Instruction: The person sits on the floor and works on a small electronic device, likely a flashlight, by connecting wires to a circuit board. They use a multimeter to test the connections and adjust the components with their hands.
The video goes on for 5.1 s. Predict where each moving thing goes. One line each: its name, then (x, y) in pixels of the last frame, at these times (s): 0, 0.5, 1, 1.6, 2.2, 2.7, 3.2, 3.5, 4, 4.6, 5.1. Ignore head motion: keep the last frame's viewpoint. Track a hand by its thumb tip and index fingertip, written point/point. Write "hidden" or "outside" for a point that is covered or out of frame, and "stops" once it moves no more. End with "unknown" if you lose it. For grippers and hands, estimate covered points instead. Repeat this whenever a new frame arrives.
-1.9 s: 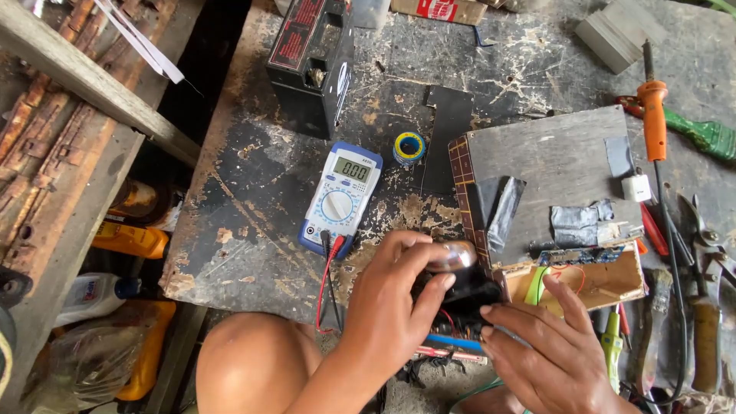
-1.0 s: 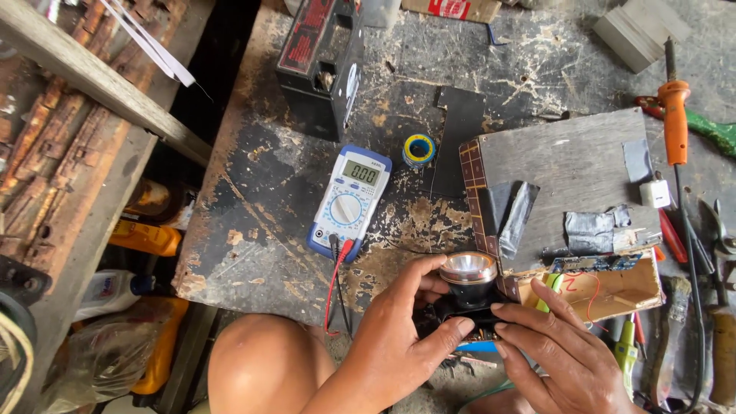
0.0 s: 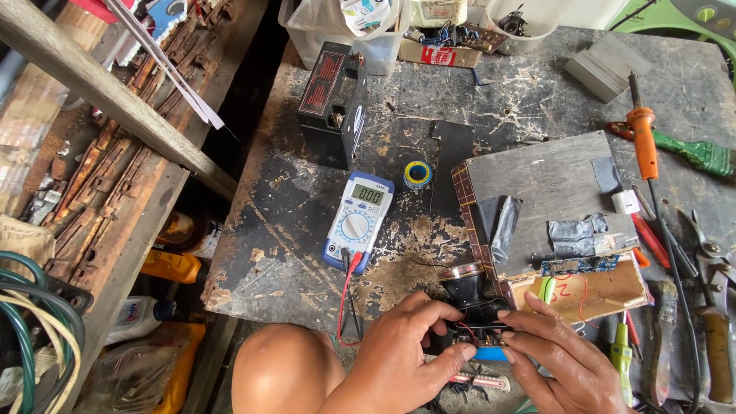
opened black headlamp with circuit board and blue battery: (473, 310) (475, 315) (488, 318) (471, 314) (468, 313) (470, 309) (463, 312) (460, 310) (457, 307) (456, 312) (448, 321)
left hand: (469, 348)/(459, 324) (468, 363)/(446, 328) (475, 342)/(474, 310) (451, 311)/(448, 298) (438, 306)/(444, 298) (444, 313)/(443, 319) (436, 318)/(436, 323) (441, 334)/(441, 311) (439, 338)/(438, 331) (431, 321)/(429, 312) (427, 322)/(428, 295)
right hand: (512, 352)/(503, 341) (523, 354)/(519, 341) (526, 339)/(527, 329) (485, 352)/(500, 322) (494, 346)/(503, 324) (498, 340)/(515, 337) (483, 355)/(487, 315) (487, 344)/(491, 319) (488, 342)/(496, 324) (477, 353)/(481, 328) (475, 352)/(487, 331)

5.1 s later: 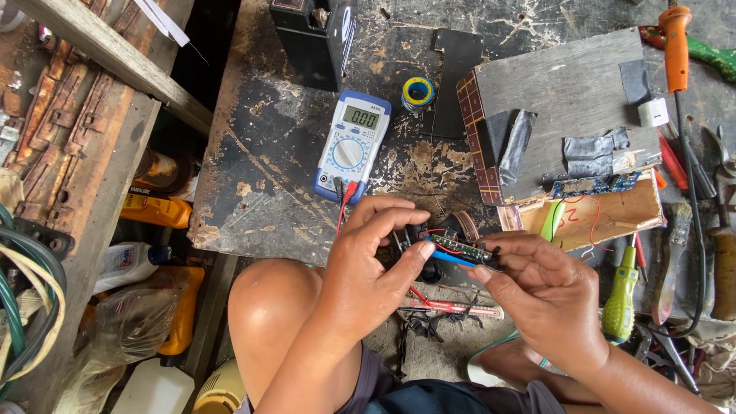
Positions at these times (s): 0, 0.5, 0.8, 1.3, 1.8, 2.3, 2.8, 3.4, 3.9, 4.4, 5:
left hand: (428, 245)/(429, 217) (436, 294)/(414, 218) (456, 311)/(416, 247) (439, 289)/(431, 239) (435, 284)/(433, 242) (436, 282)/(431, 244) (431, 270)/(434, 241) (426, 266)/(430, 245) (436, 273)/(446, 247) (436, 266)/(444, 238) (440, 269)/(450, 241)
right hand: (478, 276)/(491, 255) (491, 276)/(506, 263) (469, 291)/(473, 274) (458, 294)/(465, 277) (460, 285)/(468, 276) (453, 282)/(461, 261) (468, 286)/(465, 265) (464, 290)/(473, 283) (472, 288)/(479, 284) (471, 290)/(471, 279) (466, 293)/(473, 274)

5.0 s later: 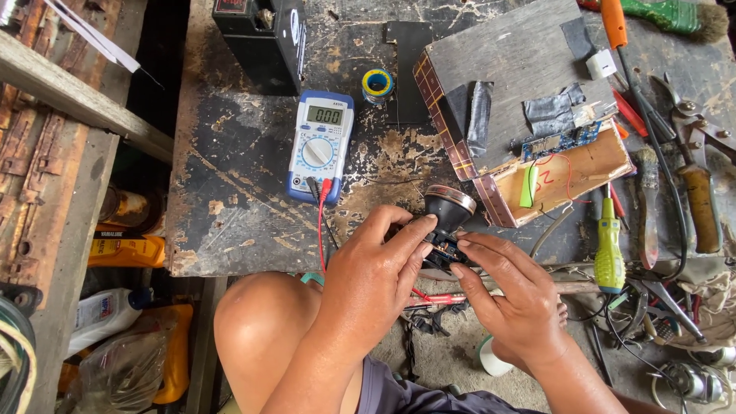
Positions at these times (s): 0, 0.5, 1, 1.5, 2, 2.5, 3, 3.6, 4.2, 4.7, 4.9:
opened black headlamp with circuit board and blue battery: (444, 230) (443, 234) (442, 232) (437, 237) (428, 239) (426, 241) stops
left hand: (426, 249)/(432, 219) (423, 255)/(429, 223) (424, 248)/(426, 223) (430, 279)/(421, 234) (427, 277)/(413, 238) (422, 282)/(409, 236) (420, 281)/(410, 241) (415, 275)/(416, 241) (400, 266)/(414, 246) (403, 260)/(422, 238) (400, 265)/(420, 234)
right hand: (457, 269)/(460, 249) (454, 268)/(458, 253) (449, 269)/(456, 248) (457, 269)/(458, 246) (456, 270)/(452, 247) (454, 273)/(455, 247) (452, 272)/(452, 249) (446, 270)/(443, 253) (446, 275)/(442, 255) (442, 270)/(440, 252) (442, 268)/(442, 256)

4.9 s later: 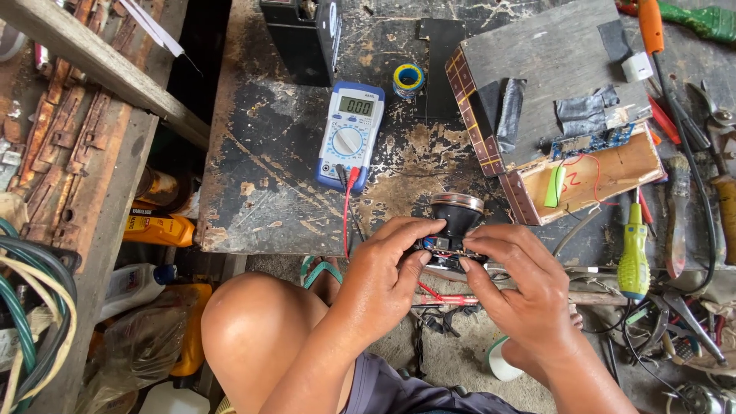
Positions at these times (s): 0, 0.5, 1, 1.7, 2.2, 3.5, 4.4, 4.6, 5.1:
left hand: (424, 252)/(445, 223) (441, 257)/(434, 235) (453, 262)/(430, 238) (438, 247)/(445, 220) (408, 259)/(441, 224) (431, 267)/(434, 251) (434, 256)/(441, 256) (430, 259)/(436, 254) (438, 269)/(430, 257)
right hand: (466, 257)/(467, 245) (478, 249)/(491, 236) (474, 254)/(484, 238) (469, 253)/(480, 237) (465, 257)/(476, 239) (467, 261)/(480, 248) (479, 265)/(482, 255) (476, 269)/(488, 250) (469, 266)/(486, 251)

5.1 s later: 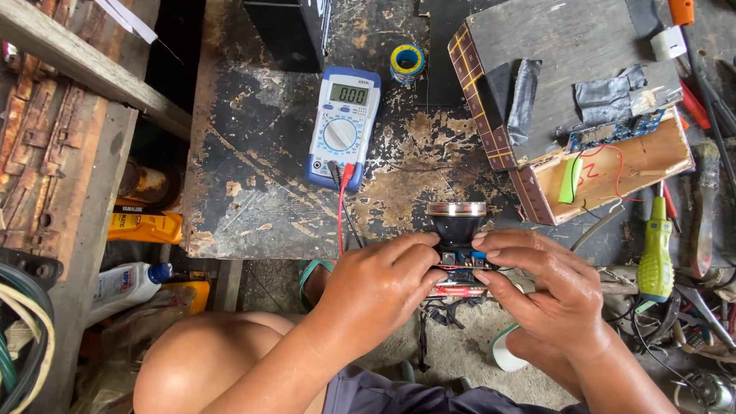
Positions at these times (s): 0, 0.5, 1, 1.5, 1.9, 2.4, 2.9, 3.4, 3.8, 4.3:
left hand: (439, 275)/(430, 262) (436, 274)/(430, 259) (433, 268)/(430, 257) (437, 262)/(434, 244) (434, 257)/(429, 246) (429, 254)/(429, 251) (416, 261)/(423, 261) (414, 256)/(422, 258) (428, 251)/(416, 254) (425, 254)/(418, 252)
right hand: (474, 273)/(493, 258) (478, 277)/(489, 265) (456, 269)/(455, 247) (465, 261)/(471, 250) (460, 250)/(467, 242) (451, 257)/(459, 247) (448, 262)/(459, 253) (447, 272)/(457, 257) (476, 273)/(487, 257) (482, 269)/(482, 250)

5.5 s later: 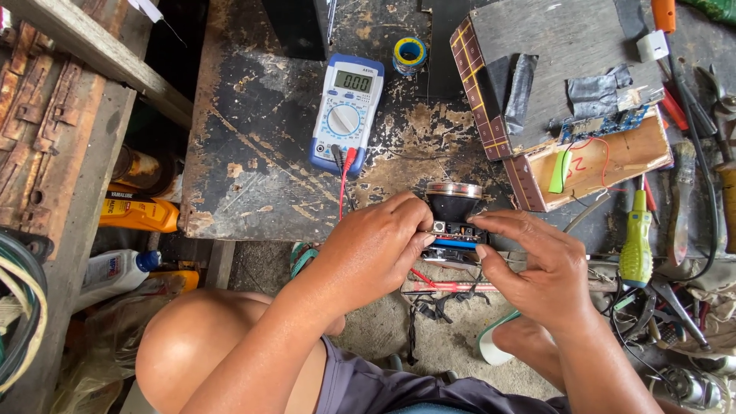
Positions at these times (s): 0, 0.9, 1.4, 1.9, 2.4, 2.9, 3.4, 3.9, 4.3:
left hand: (425, 237)/(419, 237) (424, 238)/(416, 238) (421, 247)/(416, 245) (426, 258)/(421, 248) (425, 252)/(420, 246) (429, 252)/(435, 228) (431, 256)/(435, 229) (424, 247)/(434, 228) (425, 245)/(437, 228)
right hand: (480, 243)/(476, 222) (487, 241)/(472, 223) (473, 257)/(476, 231) (481, 259)/(476, 241) (483, 256)/(475, 237) (479, 253)/(474, 233) (478, 252)/(473, 227) (472, 248)/(467, 231) (477, 245)/(474, 229)

